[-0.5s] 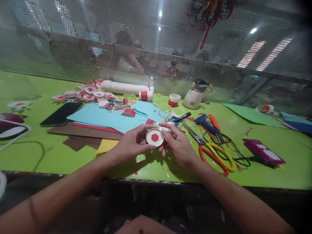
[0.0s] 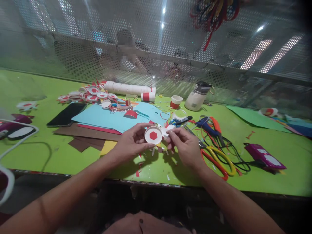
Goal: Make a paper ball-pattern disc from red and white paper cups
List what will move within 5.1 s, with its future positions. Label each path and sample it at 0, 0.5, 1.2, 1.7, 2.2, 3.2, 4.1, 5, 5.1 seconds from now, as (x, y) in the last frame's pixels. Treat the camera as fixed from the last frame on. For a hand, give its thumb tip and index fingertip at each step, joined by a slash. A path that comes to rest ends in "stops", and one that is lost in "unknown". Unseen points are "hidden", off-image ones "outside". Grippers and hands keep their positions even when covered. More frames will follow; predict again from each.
white paper disc with red hexagon: (153, 135) (153, 136) (153, 136) (153, 137) (152, 136) (156, 142) (160, 126) stops
left hand: (157, 145)/(154, 127) (157, 144)/(155, 128) (156, 144)/(155, 128) (155, 145)/(155, 129) (154, 144)/(154, 127) (160, 152)/(160, 132) (162, 134)/(165, 119) (160, 131)/(164, 117) (160, 132)/(165, 118)
right hand: (169, 132)/(168, 136) (168, 139)/(165, 131) (157, 147)/(153, 134) (157, 148)/(152, 136) (164, 141)/(161, 130) (160, 136)/(160, 127) (164, 123)/(161, 115) (168, 127)/(164, 129) (168, 128)/(165, 131)

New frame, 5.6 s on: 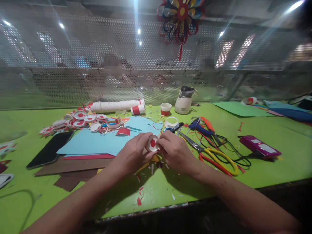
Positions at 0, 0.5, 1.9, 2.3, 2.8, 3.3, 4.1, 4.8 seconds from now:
white paper disc with red hexagon: (153, 143) (153, 143) (143, 134) (144, 135) (145, 135) (150, 142) (152, 145) (154, 147)
translucent white pen: hidden hidden hidden hidden hidden (208, 112) (177, 133) (191, 142)
left hand: (153, 150)/(155, 138) (155, 151)/(155, 138) (151, 140)/(145, 128) (150, 140)/(147, 130) (150, 141)/(147, 130) (157, 154)/(156, 132) (160, 155)/(155, 137) (162, 157)/(158, 138)
right hand: (159, 144)/(159, 149) (166, 138)/(163, 142) (202, 126)/(202, 125) (176, 138)/(176, 134) (182, 122)/(183, 122) (214, 108)/(211, 107) (183, 126)/(177, 132) (173, 142)/(172, 145)

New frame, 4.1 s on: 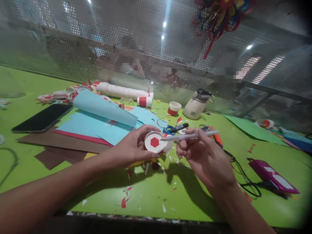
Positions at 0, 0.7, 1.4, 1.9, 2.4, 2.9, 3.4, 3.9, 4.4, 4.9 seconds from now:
white paper disc with red hexagon: (155, 142) (156, 145) (158, 148) stops
translucent white pen: (189, 136) (207, 152) (206, 159) (204, 160) stops
left hand: (161, 156)/(160, 134) (163, 160)/(162, 135) (164, 164)/(165, 140) stops
right hand: (199, 129)/(191, 135) (182, 145)/(180, 149) (172, 150)/(174, 159) (169, 152)/(171, 158) stops

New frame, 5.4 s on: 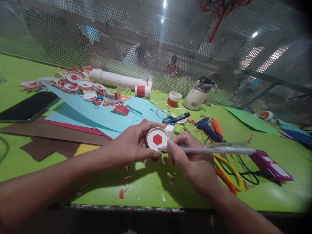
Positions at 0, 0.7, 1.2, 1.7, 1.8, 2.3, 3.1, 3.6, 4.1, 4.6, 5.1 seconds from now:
translucent white pen: (207, 150) (207, 149) (208, 150) (209, 150) (208, 150) (208, 150) (205, 149) (206, 150) (205, 150) (206, 149) (199, 148)

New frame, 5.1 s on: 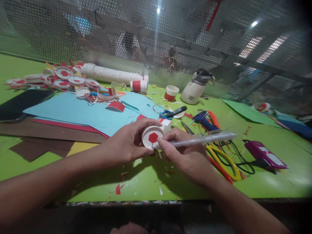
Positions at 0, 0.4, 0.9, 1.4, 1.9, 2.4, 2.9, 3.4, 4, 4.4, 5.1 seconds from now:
white paper disc with red hexagon: (153, 137) (153, 135) (153, 134) (153, 135) (156, 142) (158, 128) (157, 126) (157, 130) (156, 125) (153, 124) (156, 131)
translucent white pen: (195, 141) (207, 137) (204, 139) (217, 141) (196, 143) (198, 134) (196, 136) (198, 139) (198, 143) (193, 141) (206, 138)
left hand: (158, 152)/(161, 128) (161, 152)/(162, 126) (161, 150)/(162, 124) (161, 151)/(162, 125) (163, 160)/(168, 129) (156, 133)/(154, 117) (157, 135)/(160, 116) (151, 126)/(157, 117) (161, 141)/(160, 116) (160, 139)/(158, 119) (162, 148)/(161, 121)
right hand: (158, 141)/(161, 149) (170, 132)/(172, 141) (167, 134)/(169, 142) (179, 128)/(172, 129) (164, 131)/(164, 126) (167, 128)/(170, 125) (168, 127)/(170, 124) (165, 128)/(170, 128) (165, 128)/(170, 127) (169, 125)/(169, 122) (169, 130)/(165, 139)

